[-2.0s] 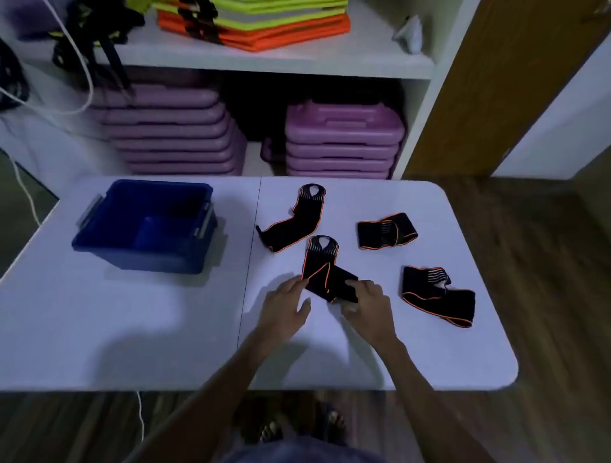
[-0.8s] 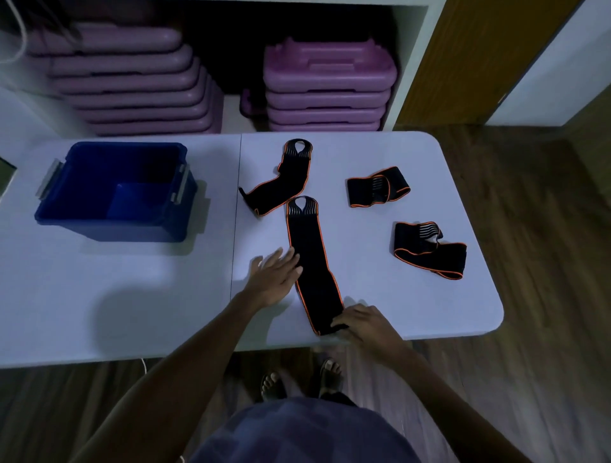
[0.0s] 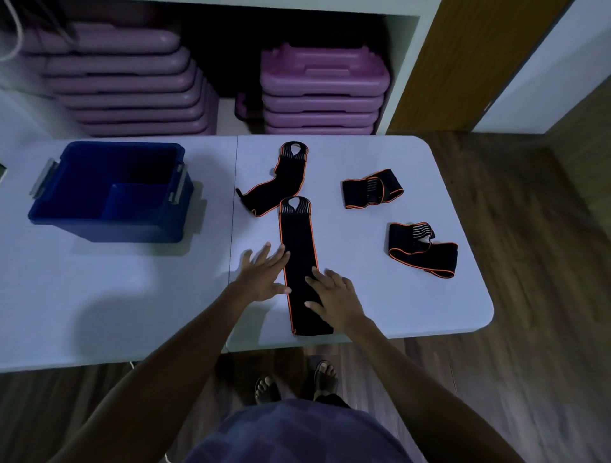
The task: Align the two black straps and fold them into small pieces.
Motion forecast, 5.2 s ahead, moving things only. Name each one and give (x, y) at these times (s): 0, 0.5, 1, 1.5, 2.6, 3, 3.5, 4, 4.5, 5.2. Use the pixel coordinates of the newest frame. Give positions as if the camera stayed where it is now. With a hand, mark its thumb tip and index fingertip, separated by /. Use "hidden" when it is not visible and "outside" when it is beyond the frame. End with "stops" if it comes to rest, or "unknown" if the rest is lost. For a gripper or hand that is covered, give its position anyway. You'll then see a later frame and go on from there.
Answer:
black strap with orange trim: (302, 265) (297, 254) (297, 254) (297, 254) (297, 254) (297, 254) (297, 254) (300, 263) (300, 260) (299, 257)
black strap with orange trim: (422, 251) (422, 251) (420, 245) (439, 213) (312, 182) (303, 277) (299, 273) (301, 261) stops
left hand: (291, 288)/(287, 251) (360, 263)/(359, 254) (401, 233)/(396, 218) (430, 211)/(430, 209) (321, 251)/(319, 236) (301, 334)/(296, 323) (289, 303)/(276, 292) (289, 269)/(276, 251) (288, 331)/(291, 314) (288, 316)/(286, 299)
right hand: (307, 301)/(309, 275) (405, 267)/(402, 268) (424, 247)/(416, 251) (459, 191)/(453, 187) (326, 87)/(324, 86) (311, 218)/(308, 218) (310, 223)/(316, 222) (311, 259)/(312, 248) (310, 327)/(307, 315) (312, 313)/(309, 297)

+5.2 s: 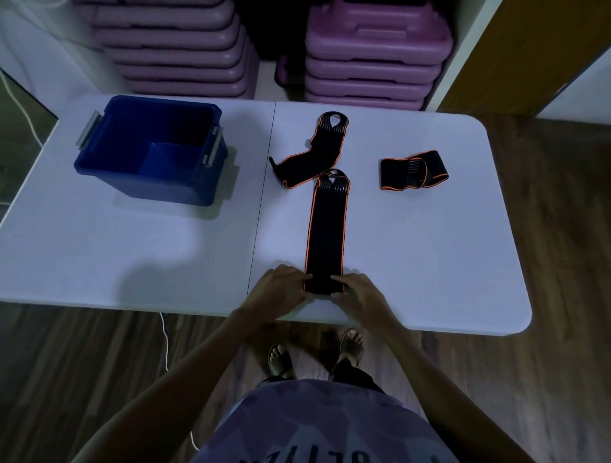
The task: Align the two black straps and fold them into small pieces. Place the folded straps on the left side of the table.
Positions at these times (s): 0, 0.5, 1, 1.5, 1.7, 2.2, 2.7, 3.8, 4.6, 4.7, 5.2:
black strap with orange trim: (327, 235) (326, 242) (327, 246) (325, 252) (325, 251) (323, 251) (323, 250) (112, 225) stops
black strap with orange trim: (327, 235) (327, 241) (327, 245) (325, 251) (325, 251) (324, 251) (324, 250) (116, 226) stops
left hand: (309, 292)/(308, 275) (310, 274)/(303, 270) (312, 280)/(309, 283) (319, 289)/(312, 266) (316, 290)/(311, 264) (312, 256)/(311, 254) (308, 250)/(302, 250) (89, 225)/(96, 221) (227, 228)/(234, 233) (246, 215)/(254, 213) (281, 175)/(280, 178)
right hand: (333, 292)/(332, 276) (335, 286)/(337, 272) (343, 277)/(343, 285) (337, 293)/(338, 266) (340, 288)/(337, 265) (337, 259)/(350, 254) (333, 256)/(336, 250) (124, 233)/(134, 221) (264, 250)/(259, 253) (288, 242)/(280, 243) (306, 180)/(306, 170)

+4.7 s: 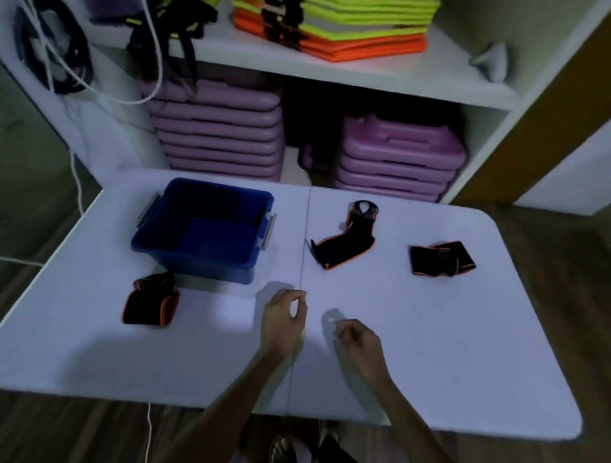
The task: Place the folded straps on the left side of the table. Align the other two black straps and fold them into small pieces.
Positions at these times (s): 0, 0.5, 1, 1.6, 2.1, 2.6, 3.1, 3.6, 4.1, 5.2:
black strap with orange trim: (351, 242) (353, 238) (338, 276) (341, 310) (345, 320) stops
black strap with orange trim: (442, 260) (442, 260) (442, 260) (442, 260) (442, 260) (442, 262) (471, 222) (475, 154) (385, 249) (345, 320)
left hand: (298, 300)/(304, 298) (326, 259)/(320, 260) (342, 341)/(344, 335) (341, 307)/(322, 301) (376, 298)/(372, 289) (438, 252)/(433, 242) (471, 216)/(459, 223) (446, 223)/(448, 214) (377, 328)/(376, 314) (324, 356)/(316, 349)
right hand: (341, 332)/(333, 333) (347, 264)/(343, 253) (353, 313)/(346, 301) (349, 313)/(347, 285) (420, 286)/(419, 283) (453, 269)/(450, 267) (516, 200)/(519, 198) (588, 29)/(592, 27) (426, 146)/(427, 146) (364, 266)/(364, 264)

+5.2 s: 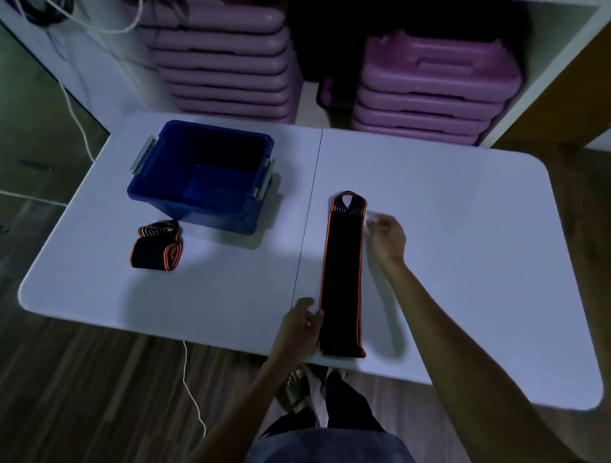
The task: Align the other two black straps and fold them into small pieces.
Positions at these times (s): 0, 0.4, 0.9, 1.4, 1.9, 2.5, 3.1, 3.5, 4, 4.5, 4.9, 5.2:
black strap with orange trim: (342, 277) (342, 277) (348, 275) (348, 274) (348, 272) (351, 265) (347, 280) (349, 280) (351, 277) (353, 272) (352, 272) (345, 225)
black strap with orange trim: (343, 275) (343, 275) (348, 275) (348, 273) (348, 272) (351, 265) (347, 279) (349, 279) (351, 277) (352, 272) (352, 272) (345, 226)
left hand: (320, 310)/(314, 302) (317, 307)/(326, 317) (340, 365)/(333, 328) (332, 331)/(333, 315) (332, 345)/(332, 321) (335, 297)/(329, 294) (336, 301)/(322, 314) (336, 306)/(333, 293) (339, 272)/(325, 288) (340, 273)/(328, 269) (346, 278)/(338, 269) (326, 234)/(321, 222)
right hand: (370, 220)/(373, 217) (378, 289)/(373, 283) (360, 362)/(359, 333) (356, 331)/(359, 318) (364, 344)/(359, 321) (366, 301)/(362, 290) (367, 306)/(368, 321) (357, 326)/(359, 296) (366, 282)/(373, 289) (366, 281)/(367, 270) (366, 278)/(367, 274) (358, 235)/(362, 223)

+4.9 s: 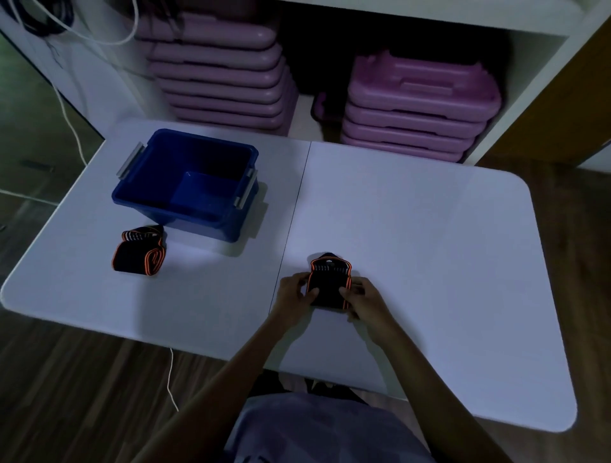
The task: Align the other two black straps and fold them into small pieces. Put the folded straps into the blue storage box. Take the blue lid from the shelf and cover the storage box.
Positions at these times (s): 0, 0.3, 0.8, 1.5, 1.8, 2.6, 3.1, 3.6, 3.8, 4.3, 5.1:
black strap with orange trim: (138, 253) (138, 253) (138, 253) (138, 253) (138, 253) (135, 252) (118, 254) (128, 154) (152, 181) (152, 189) hidden
black strap with orange trim: (138, 253) (138, 253) (138, 253) (138, 253) (138, 253) (135, 252) (118, 254) (128, 154) (152, 181) (152, 189) hidden
black strap with orange trim: (329, 283) (320, 237) (171, 163) (175, 167) (175, 168) (178, 168) (178, 168) (178, 168) (178, 168) (178, 168) hidden
black strap with orange trim: (329, 283) (320, 237) (171, 163) (175, 167) (175, 168) (178, 168) (178, 168) (178, 168) (178, 168) (178, 168) hidden
left hand: (322, 288)/(316, 279) (301, 245)/(299, 232) (146, 195)/(112, 178) (147, 193)/(115, 177) (146, 192)/(115, 177) (119, 260)/(123, 254) (109, 269)/(111, 263) (120, 191)/(111, 182) (112, 192)/(116, 182) (111, 190)/(109, 176) unknown
right hand: (342, 289)/(344, 286) (333, 246)/(337, 235) (190, 167)/(180, 149) (193, 177)/(184, 157) (185, 170)/(183, 154) (131, 256)/(163, 251) (123, 265)/(126, 252) (133, 159)/(131, 140) (151, 192)/(151, 178) (144, 202)/(153, 193) unknown

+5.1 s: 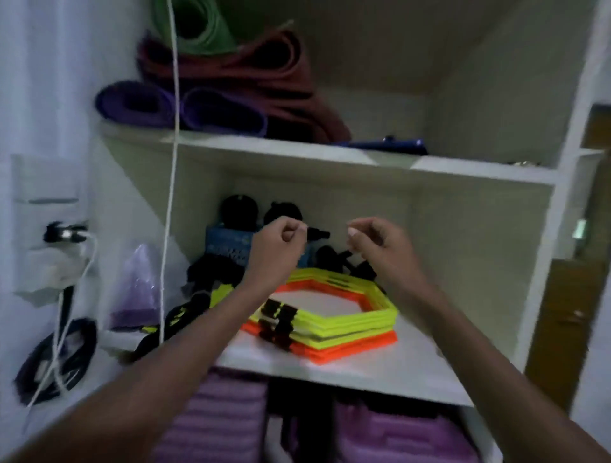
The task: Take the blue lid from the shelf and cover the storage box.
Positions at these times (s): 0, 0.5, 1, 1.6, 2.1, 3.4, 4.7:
blue plastic lid with handle: (384, 147) (402, 144) (402, 133) (378, 268) outside outside outside
left hand: (303, 226)/(309, 234) (375, 135)/(367, 129) (360, 147)/(348, 135) (292, 224)/(288, 225) outside outside outside
right hand: (350, 234)/(347, 232) (426, 125)/(418, 141) (428, 164)/(438, 149) (448, 245)/(442, 256) outside outside outside

